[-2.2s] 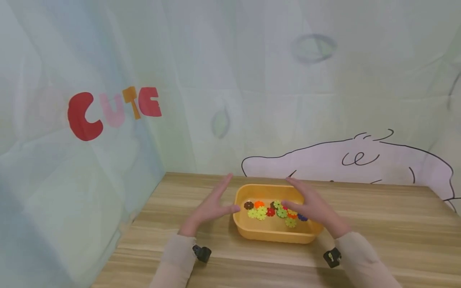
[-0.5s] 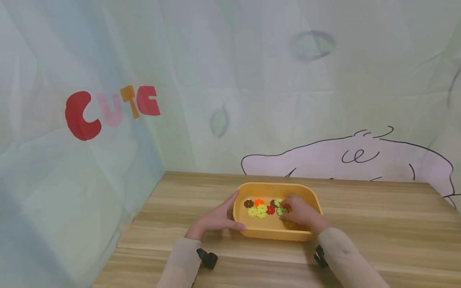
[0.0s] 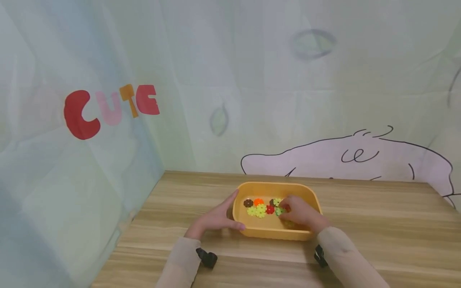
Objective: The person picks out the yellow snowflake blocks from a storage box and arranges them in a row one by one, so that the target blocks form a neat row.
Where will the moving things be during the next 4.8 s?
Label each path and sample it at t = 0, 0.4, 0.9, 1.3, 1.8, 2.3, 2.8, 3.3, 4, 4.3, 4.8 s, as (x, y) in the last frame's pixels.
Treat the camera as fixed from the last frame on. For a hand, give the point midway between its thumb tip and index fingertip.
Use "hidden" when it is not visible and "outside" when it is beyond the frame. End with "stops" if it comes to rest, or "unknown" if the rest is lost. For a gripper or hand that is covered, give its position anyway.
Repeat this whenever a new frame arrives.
yellow snowflake block: (279, 211) (280, 209) (299, 192) (323, 186) (331, 196) (329, 204) stops
right hand: (269, 212) (270, 209) (287, 192) (309, 186) (319, 197) (318, 203) (318, 204) (315, 191) (281, 189) (271, 193) (267, 197)

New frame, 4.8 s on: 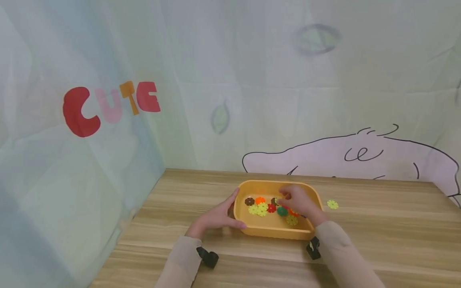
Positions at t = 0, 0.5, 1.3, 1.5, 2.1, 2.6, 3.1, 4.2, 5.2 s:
yellow snowflake block: (278, 201) (278, 200) (278, 200) (278, 200) (288, 187) (325, 182) (349, 192) (344, 204) (346, 206)
right hand: (268, 196) (268, 200) (269, 204) (268, 202) (278, 188) (314, 183) (337, 193) (335, 204) (311, 182)

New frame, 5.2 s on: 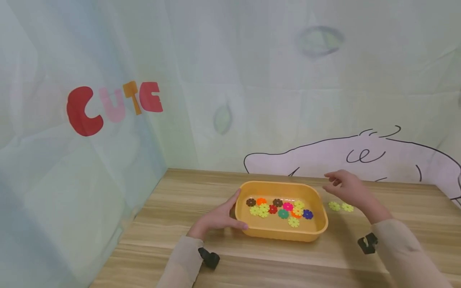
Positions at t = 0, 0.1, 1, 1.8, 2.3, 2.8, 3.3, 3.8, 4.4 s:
yellow snowflake block: (294, 222) (294, 222) (294, 222) (289, 222) (289, 220) (288, 222) (287, 221) (307, 196) (353, 191)
right hand: (312, 183) (305, 185) (279, 220) (278, 222) (277, 221) (276, 222) (276, 222) (294, 198) (340, 192)

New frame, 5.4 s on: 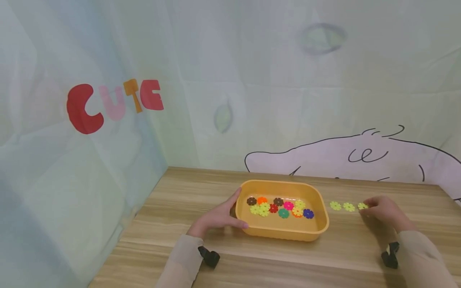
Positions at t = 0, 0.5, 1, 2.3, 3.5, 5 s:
yellow snowflake block: (297, 210) (297, 210) (297, 210) (297, 210) (294, 208) (345, 192)
right hand: (351, 206) (350, 206) (347, 195) (280, 201) (280, 211) (328, 190)

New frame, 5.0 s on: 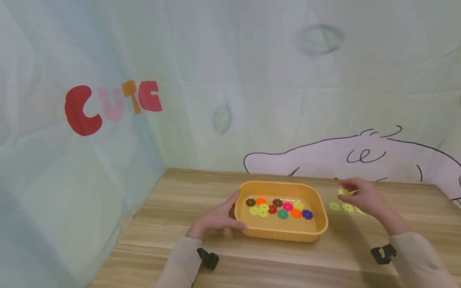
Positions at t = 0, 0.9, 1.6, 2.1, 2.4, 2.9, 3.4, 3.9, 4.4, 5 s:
yellow snowflake block: (344, 193) (377, 204) (375, 209) stops
right hand: (327, 190) (363, 201) (363, 205) (362, 205) (355, 194) (329, 177) (298, 182) (284, 194) (285, 199) (282, 203)

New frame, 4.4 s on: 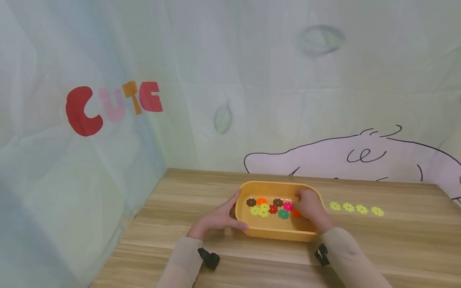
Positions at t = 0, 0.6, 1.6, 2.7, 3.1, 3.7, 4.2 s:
yellow snowflake block: (296, 205) (294, 205) (290, 205) (289, 198) (315, 185) (367, 189) (390, 201)
right hand: (285, 198) (282, 203) (279, 206) (277, 197) (300, 185) (351, 188) (375, 197)

